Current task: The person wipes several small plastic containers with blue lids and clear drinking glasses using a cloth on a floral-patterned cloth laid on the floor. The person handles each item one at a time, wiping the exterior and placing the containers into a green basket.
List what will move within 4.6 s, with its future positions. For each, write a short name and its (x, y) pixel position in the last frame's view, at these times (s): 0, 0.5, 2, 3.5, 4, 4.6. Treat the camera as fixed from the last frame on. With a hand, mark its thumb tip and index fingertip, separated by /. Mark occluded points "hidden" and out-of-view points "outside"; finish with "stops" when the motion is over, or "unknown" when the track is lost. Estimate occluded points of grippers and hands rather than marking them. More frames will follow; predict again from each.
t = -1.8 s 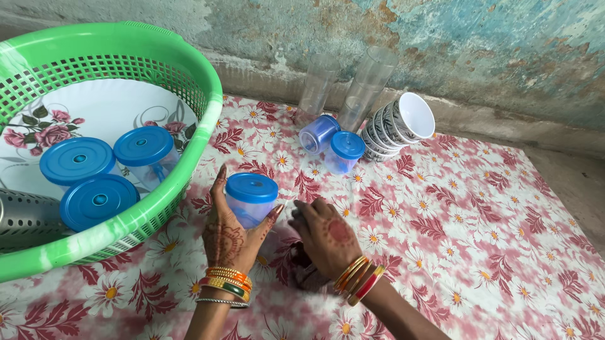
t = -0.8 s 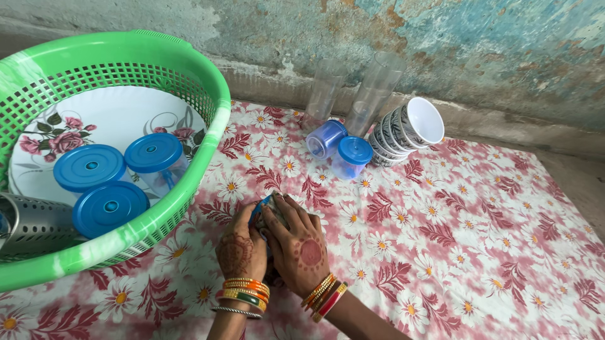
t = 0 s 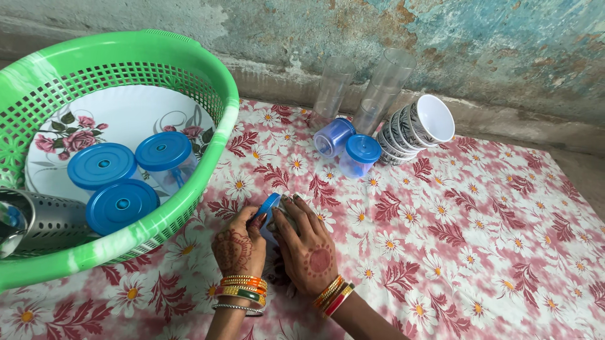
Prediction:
small clear plastic container with blue lid: (271, 217) (274, 215) (278, 217) (289, 222) (283, 226) (284, 230)
maroon checked wiping cloth: (280, 267) (283, 267) (292, 265) (299, 269) (294, 275) (289, 288)
left hand: (257, 223)/(260, 212) (257, 219)/(258, 212) (258, 222)/(264, 210) (275, 221)/(271, 217) (278, 221)/(280, 206) (274, 225)/(280, 207)
right hand: (279, 234)/(275, 207) (287, 234)/(282, 206) (299, 212)/(295, 195) (307, 214)/(301, 195) (297, 219)/(291, 199) (299, 240)/(294, 213)

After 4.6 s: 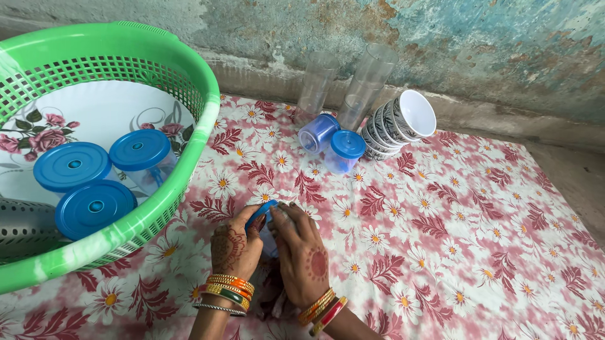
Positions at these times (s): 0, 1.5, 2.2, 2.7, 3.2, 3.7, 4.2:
maroon checked wiping cloth: (272, 286) (278, 274) (285, 268) (273, 279) (271, 279) (272, 279) (280, 275)
left hand: (256, 223)/(262, 204) (264, 214)/(263, 207) (267, 214)/(263, 209) (266, 216)/(264, 211) (265, 216)/(263, 204) (265, 218)/(263, 201) (265, 213)/(262, 201)
right hand: (281, 237)/(276, 210) (294, 215)/(290, 200) (286, 199)/(281, 194) (284, 222)/(283, 199) (274, 222)/(272, 199) (279, 222)/(277, 197) (293, 211)/(291, 197)

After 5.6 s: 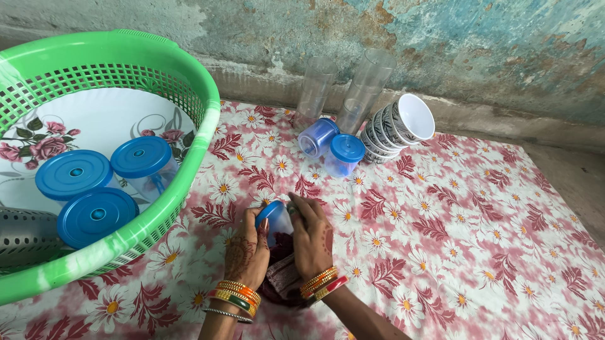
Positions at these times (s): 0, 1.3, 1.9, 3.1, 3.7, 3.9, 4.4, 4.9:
maroon checked wiping cloth: (283, 271) (288, 272) (292, 274) (293, 272) (284, 276) (282, 279) (293, 279) (289, 278)
right hand: (295, 213)/(293, 197) (287, 212)/(285, 196) (288, 208)/(287, 202) (289, 205)/(287, 206) (300, 208)/(297, 202) (286, 218)/(281, 202) (292, 212)/(289, 205) (302, 213)/(296, 208)

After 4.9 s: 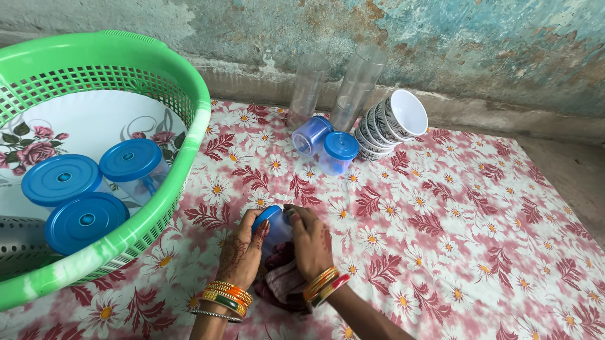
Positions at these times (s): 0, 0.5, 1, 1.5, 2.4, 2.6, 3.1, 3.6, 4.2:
small clear plastic container with blue lid: (274, 227) (269, 230) (266, 233) (273, 225) (268, 232) (274, 228) (268, 233) (264, 229) (248, 215)
maroon checked wiping cloth: (283, 277) (280, 282) (278, 290) (284, 276) (278, 288) (288, 278) (275, 286) (283, 274) (279, 282)
left hand: (267, 223)/(263, 217) (267, 223)/(265, 213) (264, 228)/(263, 209) (265, 218)/(262, 199) (266, 222)/(267, 209) (269, 218)/(268, 209) (265, 223)/(264, 211) (262, 212)/(252, 210) (269, 214)/(220, 194)
right hand: (295, 212)/(289, 207) (278, 218)/(276, 202) (276, 233)/(274, 209) (290, 208)/(286, 203) (278, 226)/(275, 203) (295, 214)/(288, 216) (276, 225)/(271, 203) (290, 216)/(278, 216) (282, 225)/(263, 239)

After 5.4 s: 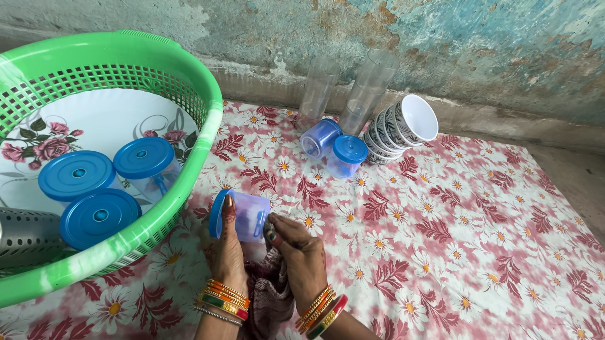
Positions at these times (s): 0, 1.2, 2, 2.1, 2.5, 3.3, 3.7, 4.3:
small clear plastic container with blue lid: (240, 215) (238, 212) (238, 213) (237, 213) (235, 214) (242, 215) (241, 212) (253, 213)
left hand: (227, 202)/(228, 206) (219, 202)/(227, 202) (220, 204)/(228, 203) (221, 202)/(226, 201) (217, 203)/(223, 202) (228, 203)/(236, 204) (222, 204)/(228, 199) (236, 203)/(245, 198)
right hand: (272, 238)/(270, 220) (270, 237)/(270, 225) (273, 230)/(275, 219) (267, 238)/(270, 226) (266, 240)/(266, 227) (269, 235)/(271, 221) (275, 235)/(274, 221) (286, 223)/(276, 217)

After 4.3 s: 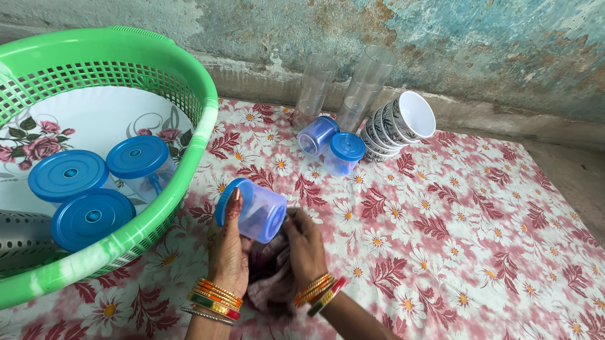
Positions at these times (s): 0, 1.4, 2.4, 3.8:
small clear plastic container with blue lid: (251, 210) hidden (260, 220) (260, 219)
maroon checked wiping cloth: (270, 272) (276, 284) (259, 291) (271, 293)
left hand: (234, 199)/(244, 194) (276, 219)/(266, 202) (253, 231)/(251, 205) (254, 233)/(250, 204)
right hand: (285, 219)/(275, 213) (245, 231)/(239, 189) (247, 245)/(242, 215) (255, 238)/(253, 212)

